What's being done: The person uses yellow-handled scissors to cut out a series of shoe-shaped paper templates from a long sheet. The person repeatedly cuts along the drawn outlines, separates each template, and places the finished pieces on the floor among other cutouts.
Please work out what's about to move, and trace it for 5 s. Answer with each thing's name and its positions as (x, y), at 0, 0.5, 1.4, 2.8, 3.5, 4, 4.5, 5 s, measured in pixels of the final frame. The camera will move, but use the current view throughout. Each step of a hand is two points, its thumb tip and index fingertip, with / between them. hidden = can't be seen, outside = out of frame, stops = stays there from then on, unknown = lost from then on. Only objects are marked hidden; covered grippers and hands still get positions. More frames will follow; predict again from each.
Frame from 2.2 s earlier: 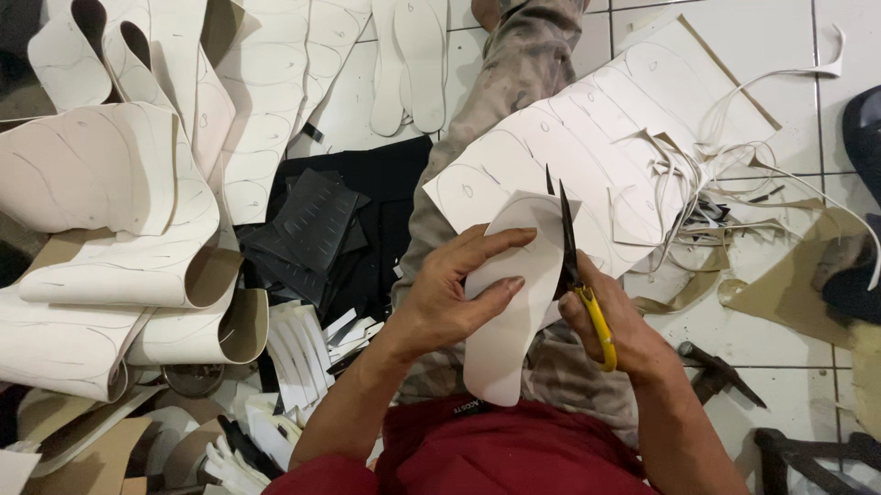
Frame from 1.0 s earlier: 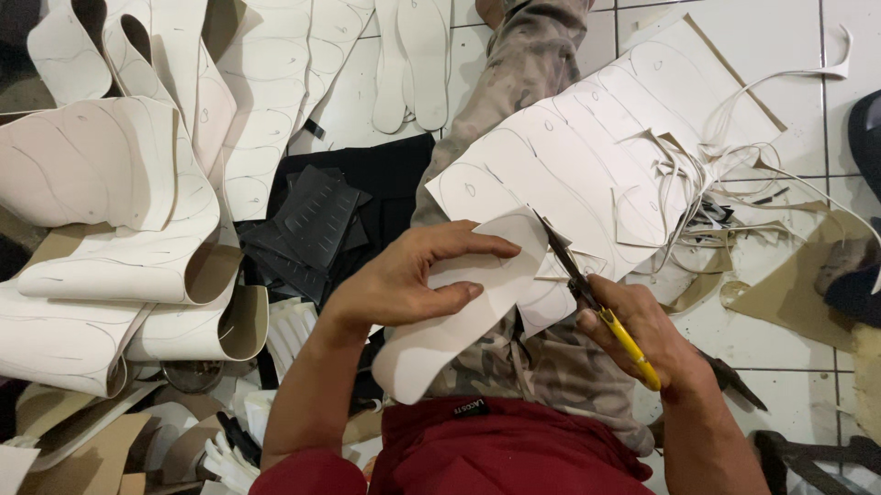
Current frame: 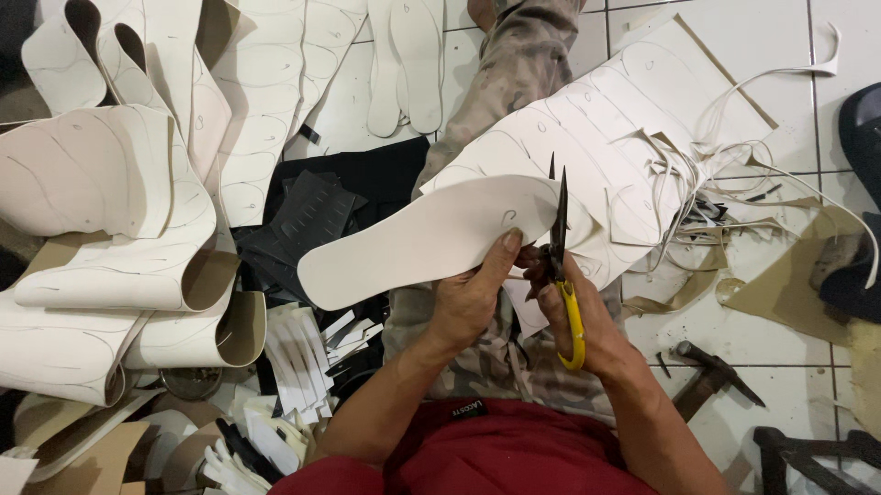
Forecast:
yellow-handled scissors: (560, 271) (567, 275) (573, 284) (564, 284) (570, 289) (599, 270) (602, 268) (609, 264)
white shoe-shaped template: (434, 239) (423, 230) (404, 192) (418, 184) (418, 181) (360, 138) (402, 41) (402, 41)
left hand: (520, 239)/(518, 213) (519, 259)/(515, 229) (498, 239)/(495, 208) (515, 238)/(504, 209) (506, 247)/(494, 206) (407, 210)/(372, 172) (400, 158)/(358, 144) (464, 272)/(444, 236)
right hand: (543, 280)/(526, 273) (558, 284)/(540, 302) (568, 299)/(567, 311) (557, 298)/(555, 309) (560, 306)/(570, 316) (591, 275)/(570, 295) (595, 271)/(569, 293) (604, 269)/(575, 287)

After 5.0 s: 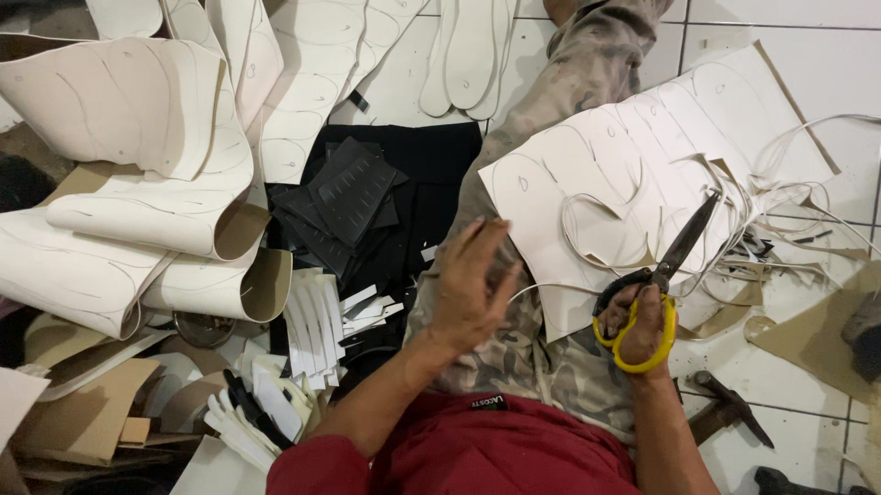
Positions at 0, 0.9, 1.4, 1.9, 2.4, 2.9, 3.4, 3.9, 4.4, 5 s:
yellow-handled scissors: (658, 282) (694, 303) (626, 342) (709, 357) (680, 344) (608, 356) (592, 348) (585, 339) (575, 335) (569, 335)
long white sheet with drawn outlines: (650, 179) (679, 165) (635, 133) (651, 129) (646, 127) (666, 128) (641, 145) (633, 165) (622, 185) (623, 188)
thin white scrap strip: (537, 286) (537, 286) (537, 286) (590, 300) (665, 411) stops
left hand: (521, 265)/(509, 226) (607, 279)/(618, 246) (525, 208)/(515, 158) (584, 299)/(589, 269) (522, 244)/(510, 216) (568, 240)/(543, 203) (552, 236)/(545, 182) (547, 260)/(536, 205) (536, 263)/(529, 205) (534, 264)/(529, 211)
right hand: (652, 285)/(617, 299) (656, 299)/(672, 297) (598, 341)/(600, 359) (673, 348)/(664, 371) (653, 348)/(641, 362) (612, 354)/(580, 372) (593, 358)/(583, 379) (573, 342)/(581, 369) (565, 350)/(545, 333) (555, 348)/(555, 368)

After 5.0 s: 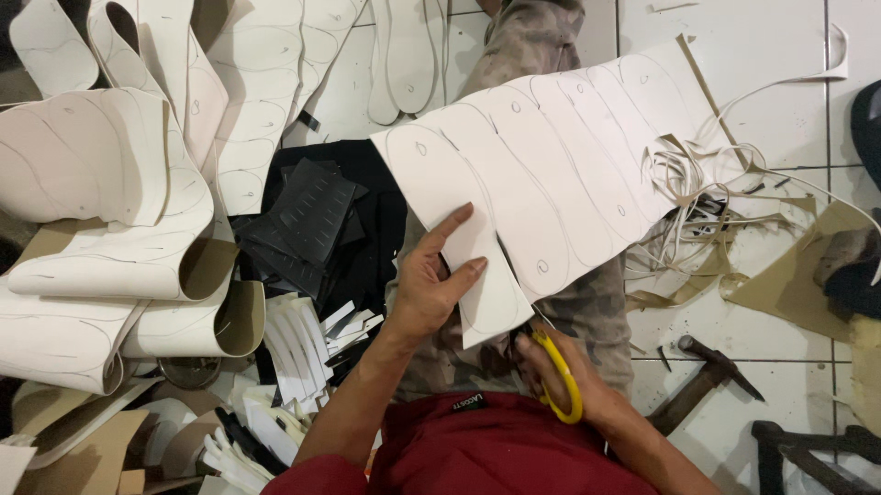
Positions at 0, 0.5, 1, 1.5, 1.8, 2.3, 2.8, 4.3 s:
yellow-handled scissors: (534, 325) (538, 329) (532, 291) (528, 285) (526, 266) (517, 252) (497, 252) (534, 306)
long white sheet with drawn outlines: (551, 173) (551, 177) (560, 180) (562, 175) (562, 160) (570, 158) (590, 172) (590, 172)
white shoe-shaped template: hidden hidden hidden hidden hidden (471, 275) (459, 280) (437, 179)
left hand: (481, 261)/(469, 209) (480, 260)/(472, 220) (465, 254)/(446, 195) (447, 228)/(414, 173) (463, 245)/(429, 186) (467, 264)/(441, 198) (460, 281)/(442, 219) (488, 245)/(454, 184)
right hand: (521, 340)/(526, 359) (510, 322)/(507, 350) (534, 289)/(521, 341) (530, 294)/(520, 310) (533, 275)/(511, 298) (490, 254)/(475, 275) (475, 260)/(483, 293) (525, 322)/(532, 334)

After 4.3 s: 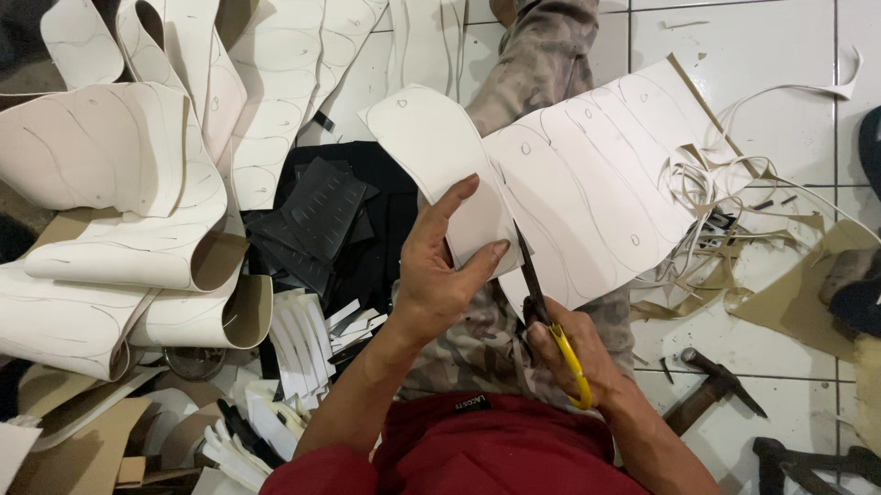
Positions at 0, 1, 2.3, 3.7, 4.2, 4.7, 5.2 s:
yellow-handled scissors: (541, 309) (550, 308) (560, 317) (563, 290) (561, 293) (569, 283) (573, 282)
white shoe-shaped template: (454, 179) (463, 183) (481, 216) (508, 257) (502, 260) (512, 269) (517, 272)
left hand: (501, 245)/(471, 184) (507, 248)/(489, 183) (507, 257)/(490, 189) (516, 266)/(510, 204) (500, 251)/(492, 192) (520, 274)/(515, 215) (522, 278)/(520, 219)
right hand: (532, 324)/(539, 337) (533, 314)/(527, 323) (536, 320)/(530, 323) (556, 298)/(541, 294) (556, 313)/(546, 314) (560, 297)/(547, 294) (562, 294)/(542, 289)

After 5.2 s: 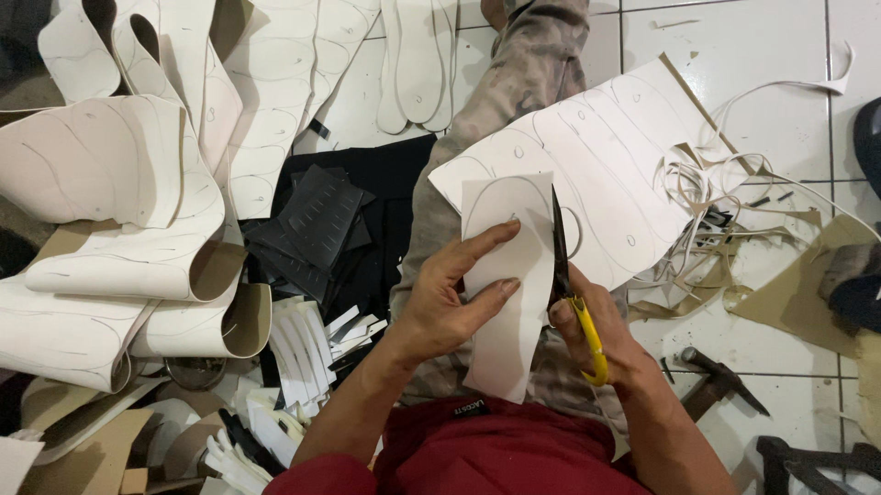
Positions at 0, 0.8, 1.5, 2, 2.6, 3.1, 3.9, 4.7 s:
yellow-handled scissors: (567, 286) (568, 292) (577, 280) (582, 286) (591, 264) (563, 278) (571, 286) (546, 283)
white shoe-shaped template: (509, 278) (502, 287) (492, 298) (473, 301) (450, 245) (421, 261) (421, 239) (440, 178)
left hand: (515, 284)/(512, 225) (507, 288)/(509, 227) (499, 296)/(524, 248) (481, 299)/(515, 255) (466, 275)/(486, 210) (510, 270)/(513, 240) (531, 260)/(520, 222) (517, 227)/(485, 200)
right hand: (556, 298)/(537, 293) (565, 300)/(553, 315) (569, 297)/(561, 300) (576, 309)/(582, 311) (582, 281)/(564, 302) (558, 296)/(532, 300) (564, 292)/(550, 311) (537, 296)/(523, 307)

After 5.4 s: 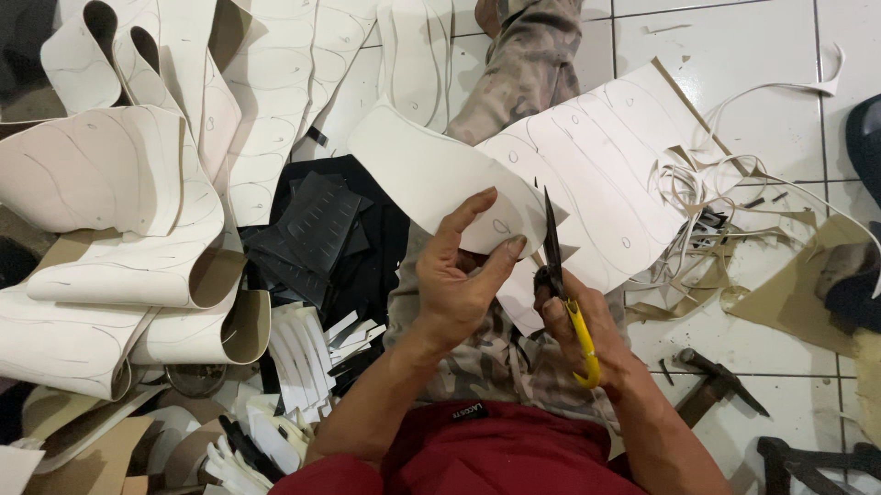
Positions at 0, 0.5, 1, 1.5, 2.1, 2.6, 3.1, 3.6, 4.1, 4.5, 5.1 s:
yellow-handled scissors: (557, 286) (559, 293) (555, 283) (560, 289) (551, 288) (552, 290) (552, 301) (562, 303) (563, 310) (541, 242) (550, 235)
white shoe-shaped template: (438, 176) (430, 161) (439, 151) (453, 164) (480, 168) (484, 179) (484, 208) (496, 228) (494, 228) (514, 259) (528, 269)
left hand: (517, 245)/(490, 200) (502, 250)/(481, 193) (503, 247)/(483, 183) (494, 247)/(482, 191) (497, 247)/(486, 195) (495, 249)/(483, 194) (495, 232)/(485, 164) (509, 243)/(492, 171) (485, 221)/(484, 184) (513, 244)/(496, 182) (524, 264)/(512, 201)
right hand: (553, 296)/(537, 307) (556, 307)/(555, 322) (547, 301)/(535, 304) (557, 306)/(555, 319) (546, 302)/(527, 308) (549, 299)/(542, 317) (532, 321)/(533, 317) (537, 312)/(525, 312) (539, 329)/(539, 321) (536, 323)/(537, 311) (535, 318)/(535, 296)

